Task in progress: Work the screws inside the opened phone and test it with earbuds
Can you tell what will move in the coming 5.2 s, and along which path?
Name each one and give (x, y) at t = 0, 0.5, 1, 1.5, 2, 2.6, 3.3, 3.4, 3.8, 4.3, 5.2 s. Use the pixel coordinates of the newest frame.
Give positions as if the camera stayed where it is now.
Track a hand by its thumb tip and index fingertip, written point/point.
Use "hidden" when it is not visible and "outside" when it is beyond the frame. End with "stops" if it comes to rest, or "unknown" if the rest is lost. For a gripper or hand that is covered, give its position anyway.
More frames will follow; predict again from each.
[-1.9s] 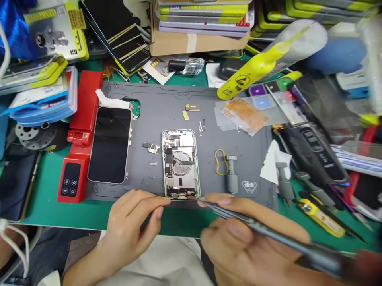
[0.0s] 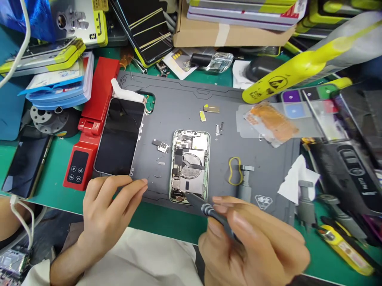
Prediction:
gray precision screwdriver: (214, 215) (218, 203) (222, 204) (209, 209) (300, 175) (244, 180) (239, 180) (232, 179) (225, 178) (218, 181) (218, 181)
gray precision screwdriver: (306, 207) (306, 207) (306, 207) (306, 207) (306, 207) (306, 207) (306, 207) (306, 207) (306, 207) (316, 193) (316, 210)
left hand: (137, 186)/(143, 183) (139, 182)/(153, 177) (147, 179)/(153, 175) (129, 187)/(135, 186) (135, 205)/(133, 212) (137, 194)/(134, 206) (151, 199)/(155, 204) (145, 195)/(148, 203) (144, 193)/(141, 203) (148, 194)/(142, 208) (156, 205)/(152, 203)
right hand: (212, 209)/(246, 217) (216, 215)/(207, 212) (213, 207)/(227, 199) (208, 207)/(222, 207) (283, 176)/(324, 157) (240, 180)/(246, 176) (227, 185)/(249, 176) (220, 181)/(236, 172) (220, 186)/(221, 178) (313, 192)/(306, 189) (293, 206)/(318, 206)

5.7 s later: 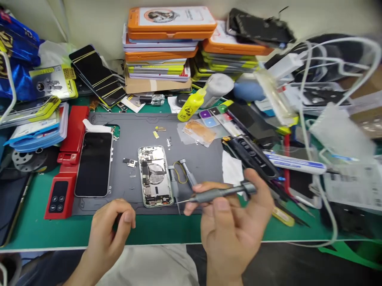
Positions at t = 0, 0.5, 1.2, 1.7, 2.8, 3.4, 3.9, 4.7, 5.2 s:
gray precision screwdriver: (174, 184) (174, 184) (174, 184) (172, 183) (162, 196) (162, 195) (160, 193) (184, 192) (147, 186)
gray precision screwdriver: (218, 193) (176, 195) (211, 170) (191, 173) stops
left hand: (126, 211)/(130, 227) (143, 220)/(145, 215) (139, 215)/(146, 210) (128, 216)/(126, 235) (143, 226)/(149, 217) (141, 226)/(148, 215) (141, 227)/(149, 217) (140, 222)/(147, 221) (144, 221)/(149, 223)
right hand: (217, 195)/(244, 172) (180, 201)/(196, 177) (203, 172)/(212, 156) (170, 184)/(178, 182) (172, 197)/(181, 178) (169, 194)/(179, 178) (169, 191)/(176, 175) (193, 198)/(213, 179) (157, 193)/(160, 180)

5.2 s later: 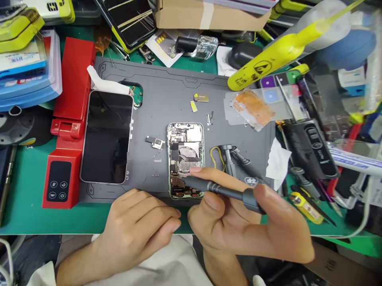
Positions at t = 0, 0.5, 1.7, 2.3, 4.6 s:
gray precision screwdriver: (218, 190) (214, 181) (217, 196) (223, 202) hidden
left hand: (176, 219)/(178, 219) (177, 219)/(179, 219) (146, 188)/(152, 181) (155, 190)/(162, 192) (160, 197)/(165, 202)
right hand: (205, 190)/(279, 190) (200, 187)/(266, 180) (209, 190)/(228, 188) (215, 192)/(227, 193) unknown

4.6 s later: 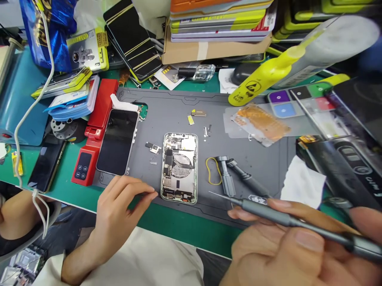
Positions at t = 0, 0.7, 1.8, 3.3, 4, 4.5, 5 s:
gray precision screwdriver: hidden (196, 194) (194, 190) (189, 193) (207, 212) (215, 209) (205, 207)
left hand: (150, 189)/(151, 192) (147, 198)/(150, 184) (160, 214)/(168, 210) (155, 213)/(164, 212) (158, 196)/(165, 186) stops

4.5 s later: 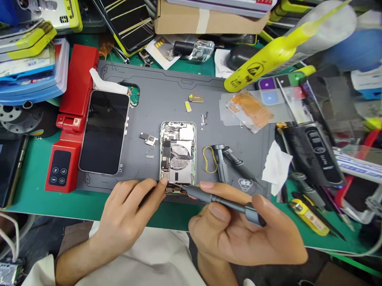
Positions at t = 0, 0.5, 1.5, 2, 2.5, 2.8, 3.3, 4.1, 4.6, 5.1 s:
gray precision screwdriver: (222, 203) (215, 203) (211, 200) (215, 193) (212, 193) (212, 195) (215, 194) (215, 194) (214, 194) (212, 197)
right hand: (196, 199)/(239, 208) (190, 199)/(223, 203) (182, 193)/(236, 206) (195, 193)/(257, 184) (191, 192)/(252, 182) (193, 195)/(254, 185) (195, 194)/(256, 185) (197, 195)/(260, 182) (195, 196)/(256, 182) unknown

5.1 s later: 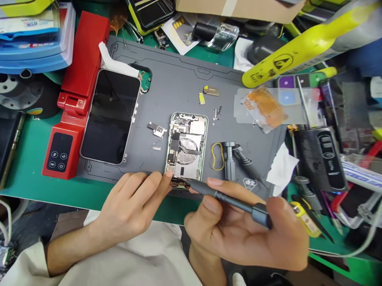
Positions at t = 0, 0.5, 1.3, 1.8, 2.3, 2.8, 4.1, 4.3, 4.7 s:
gray precision screwdriver: (225, 192) (221, 194) (214, 198) (215, 198) (213, 192) (212, 195) (209, 179) (204, 181) (206, 182)
left hand: (160, 186)/(169, 174) (160, 186)/(168, 175) (160, 189)/(166, 176) (156, 188)/(167, 176) (137, 157)/(142, 155) (146, 170)/(149, 177) (143, 195)/(154, 191) (146, 197)/(154, 193) (148, 196)/(157, 192)

